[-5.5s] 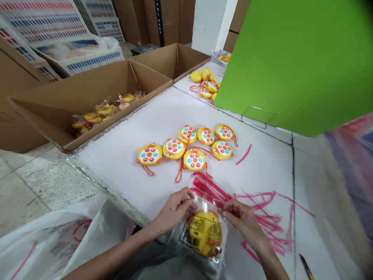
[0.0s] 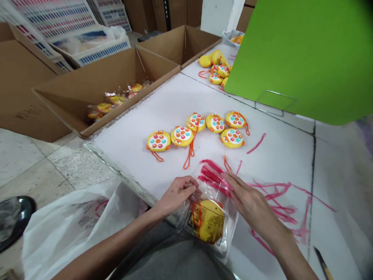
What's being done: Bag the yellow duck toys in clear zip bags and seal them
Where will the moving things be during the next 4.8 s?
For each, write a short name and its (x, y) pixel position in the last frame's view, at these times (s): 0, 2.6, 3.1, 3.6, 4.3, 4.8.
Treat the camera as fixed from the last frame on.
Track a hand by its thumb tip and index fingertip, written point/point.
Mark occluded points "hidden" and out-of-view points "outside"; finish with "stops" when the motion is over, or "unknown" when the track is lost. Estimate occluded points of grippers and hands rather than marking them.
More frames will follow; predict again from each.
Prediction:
yellow duck toy: (232, 138) hidden (232, 185) (238, 195) (217, 208) (205, 228)
clear printed plastic bag: hidden hidden (212, 223) (214, 223) (208, 222) (205, 226)

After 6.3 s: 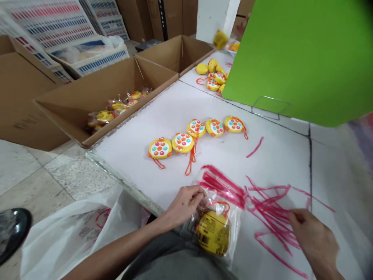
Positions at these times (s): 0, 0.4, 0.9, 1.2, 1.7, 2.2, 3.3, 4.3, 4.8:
yellow duck toy: (213, 232) (213, 232) (217, 230) (197, 218) (106, 63) hidden hidden hidden hidden
yellow duck toy: (214, 128) (214, 128) (214, 128) (214, 128) (214, 128) (225, 148) (226, 206) (222, 202) (222, 201)
clear printed plastic bag: (214, 229) (215, 228) (213, 230) (196, 217) (106, 63) hidden hidden hidden hidden
craft knife with yellow handle: (329, 266) (329, 266) (329, 266) hidden hidden hidden (339, 273) (249, 213) (250, 214)
left hand: (203, 196)/(208, 201) (205, 198)/(207, 201) (200, 199)/(203, 203) (180, 187)/(176, 188) (220, 211)/(214, 207) (225, 213)/(220, 211) (225, 200)/(224, 189) (222, 196)/(221, 184) (221, 196)/(220, 184)
right hand: (290, 213)/(292, 215) (248, 209)/(246, 206) (242, 215)/(240, 221) unknown

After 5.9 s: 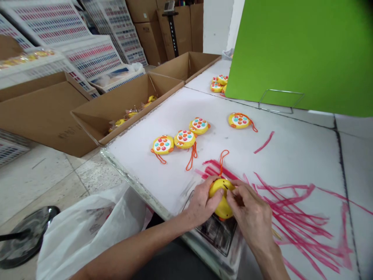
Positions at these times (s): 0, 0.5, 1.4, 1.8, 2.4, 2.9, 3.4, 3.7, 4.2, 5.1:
yellow duck toy: (223, 198) (223, 197) (223, 198) (224, 199) (229, 203) (230, 212) (224, 210) (223, 210) (229, 209) (240, 207)
craft knife with yellow handle: (240, 195) (239, 195) (239, 195) (249, 196) hidden hidden hidden hidden hidden hidden
left hand: (222, 192)/(222, 180) (222, 191)/(223, 180) (222, 192)/(223, 180) (223, 192)/(223, 181) (224, 193)/(227, 187) (221, 200)/(226, 196) (214, 200)/(220, 197) (215, 200)/(220, 195) (216, 207)/(220, 203) (221, 203)/(223, 196)
right hand: (229, 192)/(233, 198) (230, 192)/(232, 198) (231, 192)/(233, 200) (248, 194)/(249, 196) unknown

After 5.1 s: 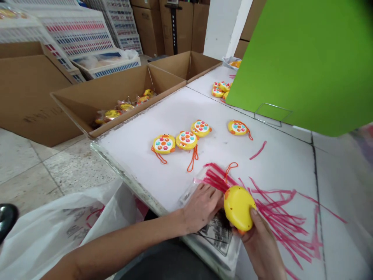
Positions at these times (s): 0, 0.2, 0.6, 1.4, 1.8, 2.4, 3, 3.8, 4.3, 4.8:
yellow duck toy: (240, 208) (236, 217) (246, 199) (226, 221) (217, 245) (219, 248) (218, 241) (160, 127) (125, 60) hidden
yellow duck toy: (237, 128) (237, 128) (237, 128) (237, 128) (237, 128) (237, 128) (237, 128) (237, 128) (237, 128) (236, 142)
clear printed plastic bag: (217, 229) (217, 229) (220, 237) (214, 238) (215, 240) (217, 243) (216, 237) (160, 127) (126, 62) hidden
left hand: (221, 204)/(223, 198) (219, 205)/(225, 190) (223, 218)/(222, 216) (208, 198)/(207, 208) (215, 197)/(215, 206) (211, 203)/(214, 215) (209, 200)/(210, 202) unknown
right hand: (250, 205)/(241, 202) (248, 215)/(239, 208) (252, 210)/(249, 199) (237, 225)/(234, 205) (227, 215)/(224, 215) (238, 202)/(238, 203) (250, 220)/(247, 214) (268, 224)/(259, 227) (246, 139)/(244, 128) (239, 141)/(236, 139)

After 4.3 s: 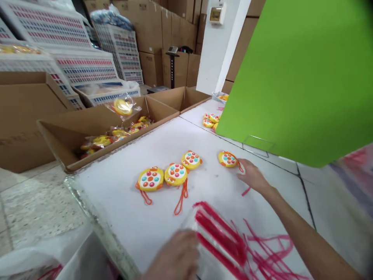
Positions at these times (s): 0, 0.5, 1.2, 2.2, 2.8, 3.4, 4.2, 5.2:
yellow duck toy: (228, 159) (229, 177) outside (215, 277) outside outside outside (153, 190)
clear printed plastic bag: (210, 263) (210, 263) outside outside outside outside outside (153, 185)
left hand: (195, 269)/(204, 263) (220, 271)/(214, 279) outside/(228, 275) (194, 248)/(194, 261) (201, 257)/(203, 272) (194, 255)/(199, 263) (194, 255)/(192, 260) (128, 189)/(119, 190)
right hand: (239, 174)/(236, 161) (232, 178)/(229, 175) outside outside/(227, 251) (209, 259)/(202, 249) (266, 257)/(267, 257) (229, 275)/(229, 273) outside

